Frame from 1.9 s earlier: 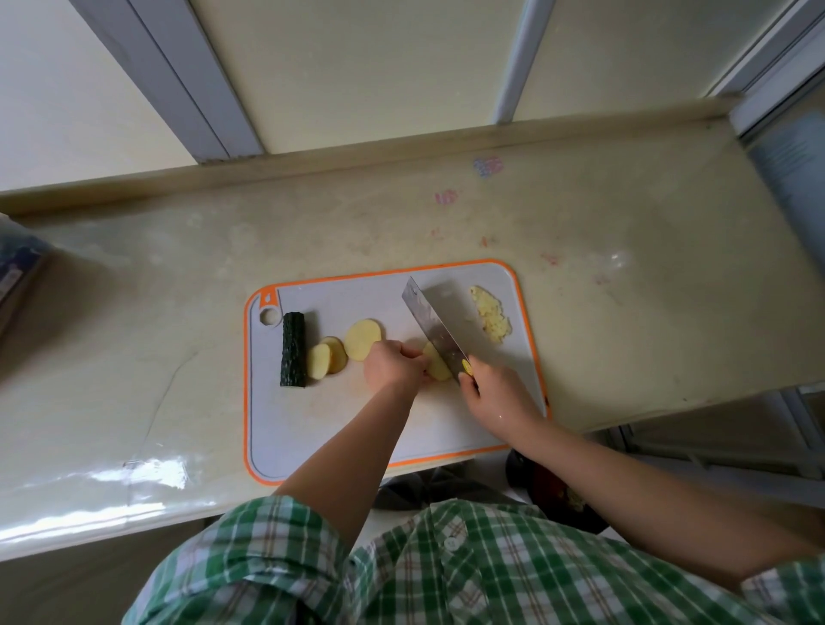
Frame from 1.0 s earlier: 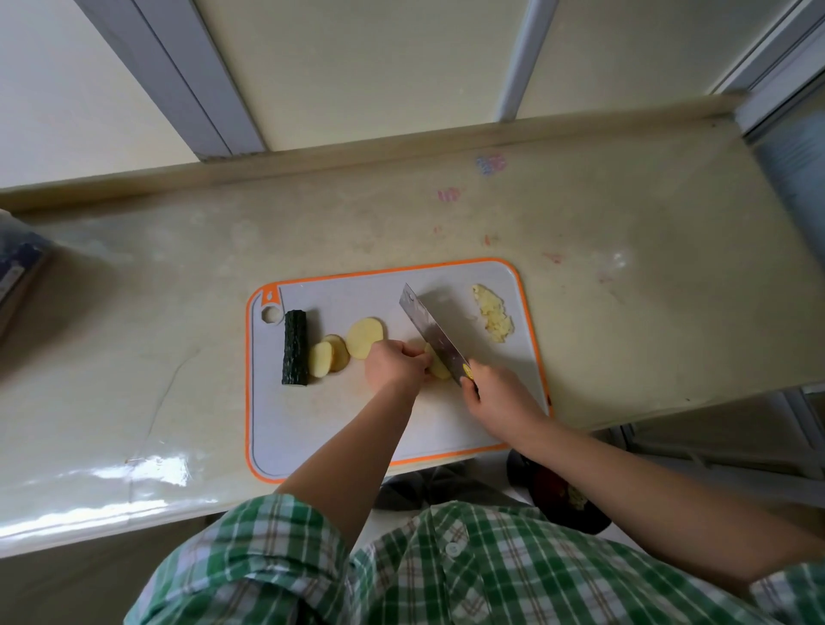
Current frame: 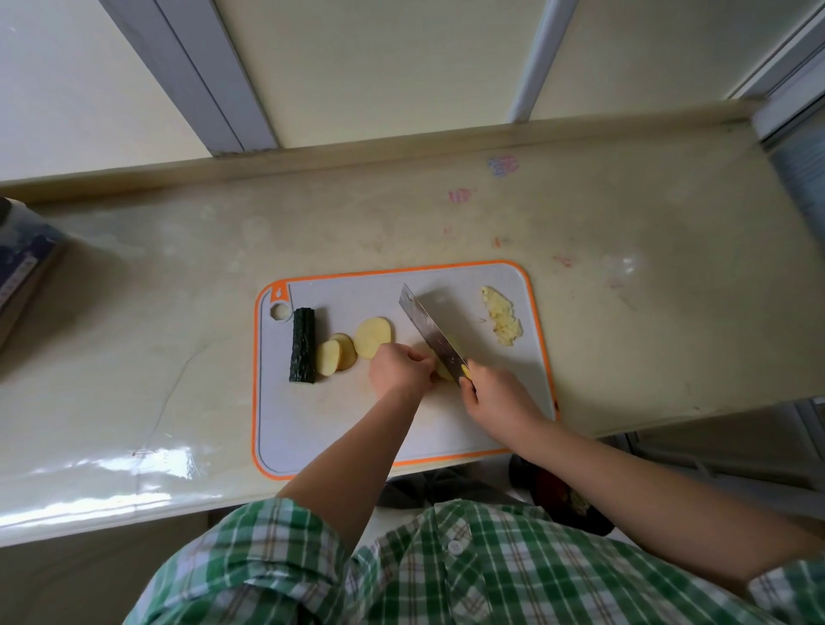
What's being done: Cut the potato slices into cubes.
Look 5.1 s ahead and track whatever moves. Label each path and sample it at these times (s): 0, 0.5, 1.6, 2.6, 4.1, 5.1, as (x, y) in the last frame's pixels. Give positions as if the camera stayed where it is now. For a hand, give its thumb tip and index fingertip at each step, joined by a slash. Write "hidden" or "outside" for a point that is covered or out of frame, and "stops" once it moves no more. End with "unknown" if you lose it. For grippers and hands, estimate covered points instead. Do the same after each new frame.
cleaver with black handle: (436, 336) (442, 338) (484, 303) (509, 310) (458, 323) (454, 324)
yellow potato slice pieces: (442, 369) (442, 369) (450, 359) (456, 357) (448, 350) (447, 350)
left hand: (429, 361)/(433, 370) (429, 364)/(435, 379) (434, 367)/(448, 331) (453, 334)/(476, 322) (447, 359)/(439, 334) (448, 356)/(439, 329)
right hand: (461, 374)/(466, 379) (470, 379)/(478, 383) (501, 338)/(514, 355) (527, 347)/(538, 363) (481, 363)/(482, 366) (478, 364)/(482, 372)

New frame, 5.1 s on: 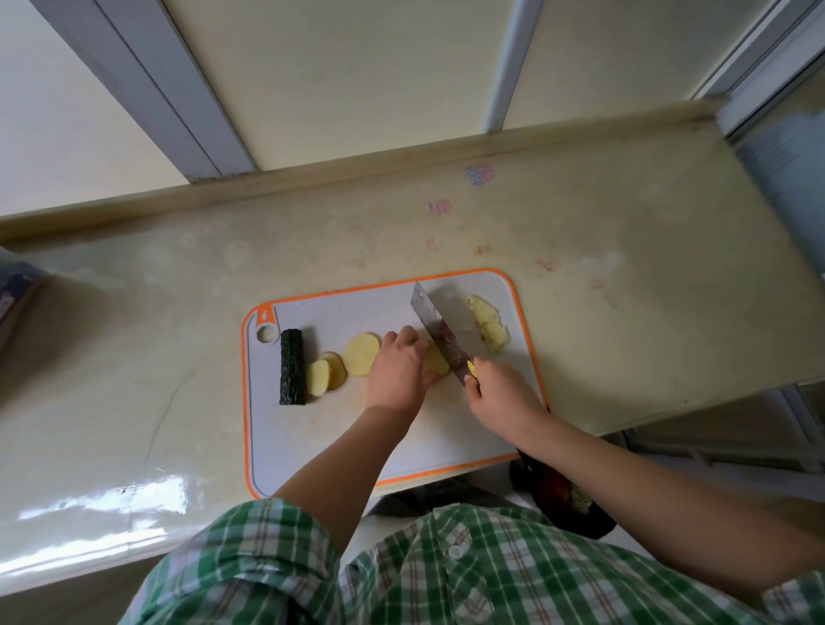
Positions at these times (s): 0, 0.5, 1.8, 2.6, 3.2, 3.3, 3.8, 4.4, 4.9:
cleaver with black handle: (442, 335) (444, 322) (440, 339) (435, 328) (426, 338) (426, 338) (429, 338) (422, 339) (424, 343)
yellow potato slice pieces: (437, 361) (436, 359) (430, 361) (427, 361) (424, 362) (424, 361) (423, 363) stops
left hand: (438, 367)/(428, 340) (443, 372)/(426, 339) (435, 367)/(418, 347) (434, 369)/(415, 349) (428, 366)/(418, 350) (427, 366)/(418, 348) (420, 365)/(408, 355) (416, 371)/(418, 358) (408, 365)/(409, 357)
right hand: (468, 374)/(472, 381) (464, 359)/(472, 369) (462, 376)/(469, 384) (457, 364)/(466, 373) (451, 378)/(457, 386) (451, 378)/(457, 384) (452, 375)/(459, 382) (445, 376)/(450, 381) (446, 380)/(454, 387)

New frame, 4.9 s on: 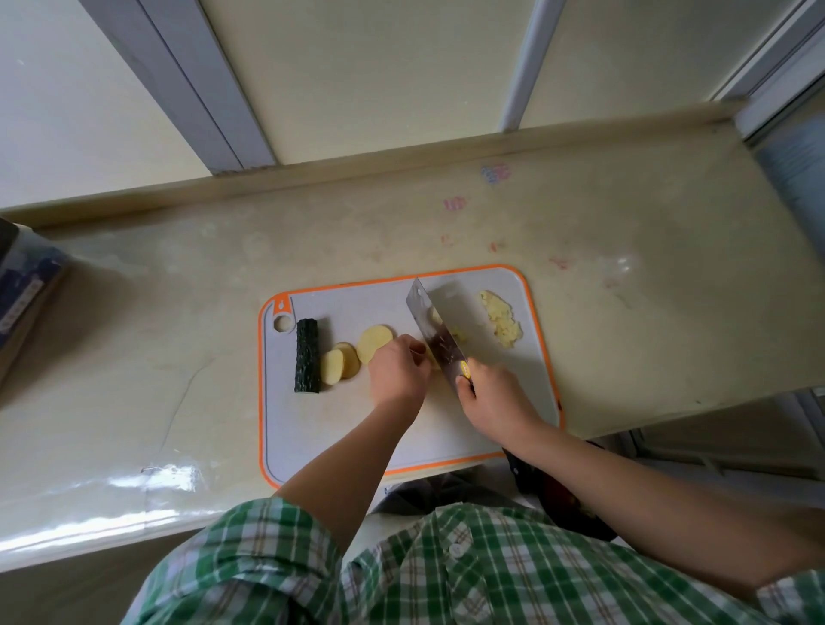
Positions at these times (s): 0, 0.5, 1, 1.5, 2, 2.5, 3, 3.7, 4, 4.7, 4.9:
cleaver with black handle: (437, 335) (431, 333) (439, 337) (459, 337) (512, 303) (503, 312) (499, 317) (453, 343) (493, 321) (443, 307) (440, 305)
yellow potato slice pieces: (434, 360) (446, 347) (463, 338) (463, 345) (463, 351) (462, 346) (463, 349) hidden hidden (475, 327) (470, 328)
left hand: (420, 357)/(422, 350) (424, 358)/(425, 351) (400, 348)/(402, 348) (403, 350)/(407, 346) (437, 323)/(443, 319) (441, 325)/(447, 320) (440, 326)/(440, 323) (392, 327)/(402, 316) (408, 336)/(418, 324) (449, 320)/(463, 337) (433, 321)/(453, 334)
right hand: (459, 372)/(466, 380) (453, 371)/(456, 376) (462, 371)/(470, 380) (484, 368)/(494, 380) (520, 338)/(534, 351) (514, 342)/(527, 355) (510, 350)/(524, 364) (477, 373)/(488, 386) (511, 351)/(524, 364) (473, 365)/(481, 353) (491, 344)/(479, 318)

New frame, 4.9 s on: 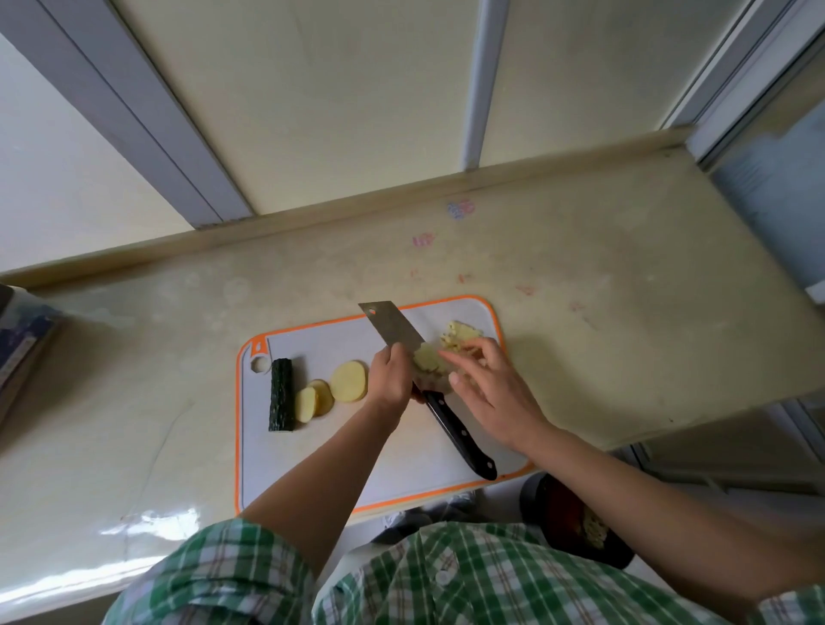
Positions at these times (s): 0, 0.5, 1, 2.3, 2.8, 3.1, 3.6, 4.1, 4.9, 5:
cleaver with black handle: (405, 339) (404, 341) (405, 354) (387, 355) (381, 350) (400, 339) (423, 345) (423, 346) stops
yellow potato slice pieces: (431, 360) (429, 358) (447, 352) stops
round potato slice: (348, 380) (348, 380) (348, 380) (348, 380) (348, 380) (351, 381) (356, 381) (363, 375) (403, 393) (403, 393)
left hand: (399, 354)/(418, 366) (394, 352)/(409, 363) (386, 353)/(399, 362) (368, 352)/(382, 373) (373, 352)/(388, 372) (371, 346)/(372, 351) (364, 389)/(349, 361) (379, 385)/(354, 357) (366, 388)/(346, 358) (366, 378)/(354, 362)
right hand: (451, 374)/(441, 350) (429, 394)/(409, 361) (443, 380)/(432, 352) (457, 371)/(445, 342) (405, 410)/(403, 361) (428, 386)/(421, 379) (449, 385)/(450, 381) (448, 386)/(450, 379) (453, 391)/(453, 381) (454, 392)/(454, 382)

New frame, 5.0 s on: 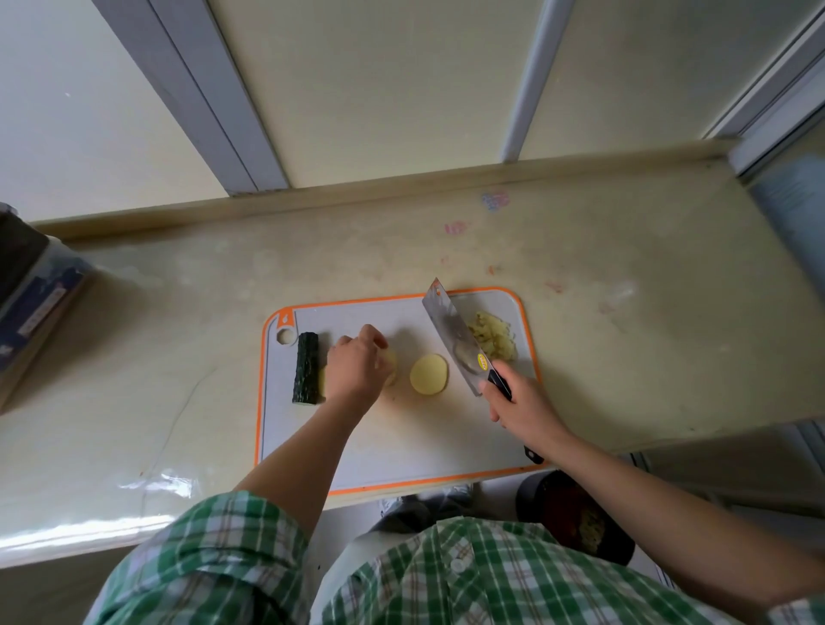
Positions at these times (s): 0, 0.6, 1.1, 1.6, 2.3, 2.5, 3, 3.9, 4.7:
cleaver with black handle: (455, 338) (462, 345) (462, 351) (459, 358) (456, 348) (455, 354) (452, 358) (447, 352) (442, 349)
round potato slice: (429, 374) (429, 374) (451, 395) hidden hidden hidden hidden hidden hidden
round potato slice: (388, 365) (430, 369) (440, 382) stops
left hand: (392, 359)/(380, 342) (437, 366)/(423, 344) (461, 381)/(425, 358) (456, 398)/(432, 363) (431, 380)/(422, 377) stops
right hand: (480, 381)/(479, 371) (486, 389)/(486, 383) (484, 394)/(494, 388) (490, 401)/(493, 394) (481, 381)/(482, 366) (483, 389)/(483, 378) (483, 396)/(480, 384) (477, 388)/(476, 373) (468, 387)/(469, 371)

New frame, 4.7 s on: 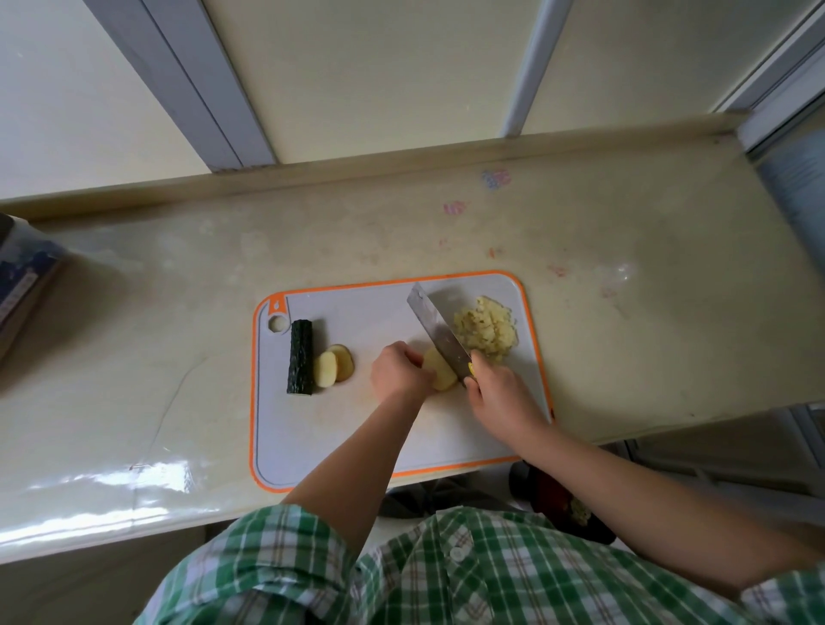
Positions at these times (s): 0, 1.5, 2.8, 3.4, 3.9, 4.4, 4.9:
cleaver with black handle: (442, 336) (441, 352) (438, 356) (442, 336) (438, 354) (436, 348) (434, 358)
right hand: (468, 375)/(469, 359) (472, 388)/(473, 379) (470, 392)/(470, 384) (468, 373)/(471, 364) (468, 393)/(469, 383) (464, 386)/(468, 375) (465, 396)/(465, 381)

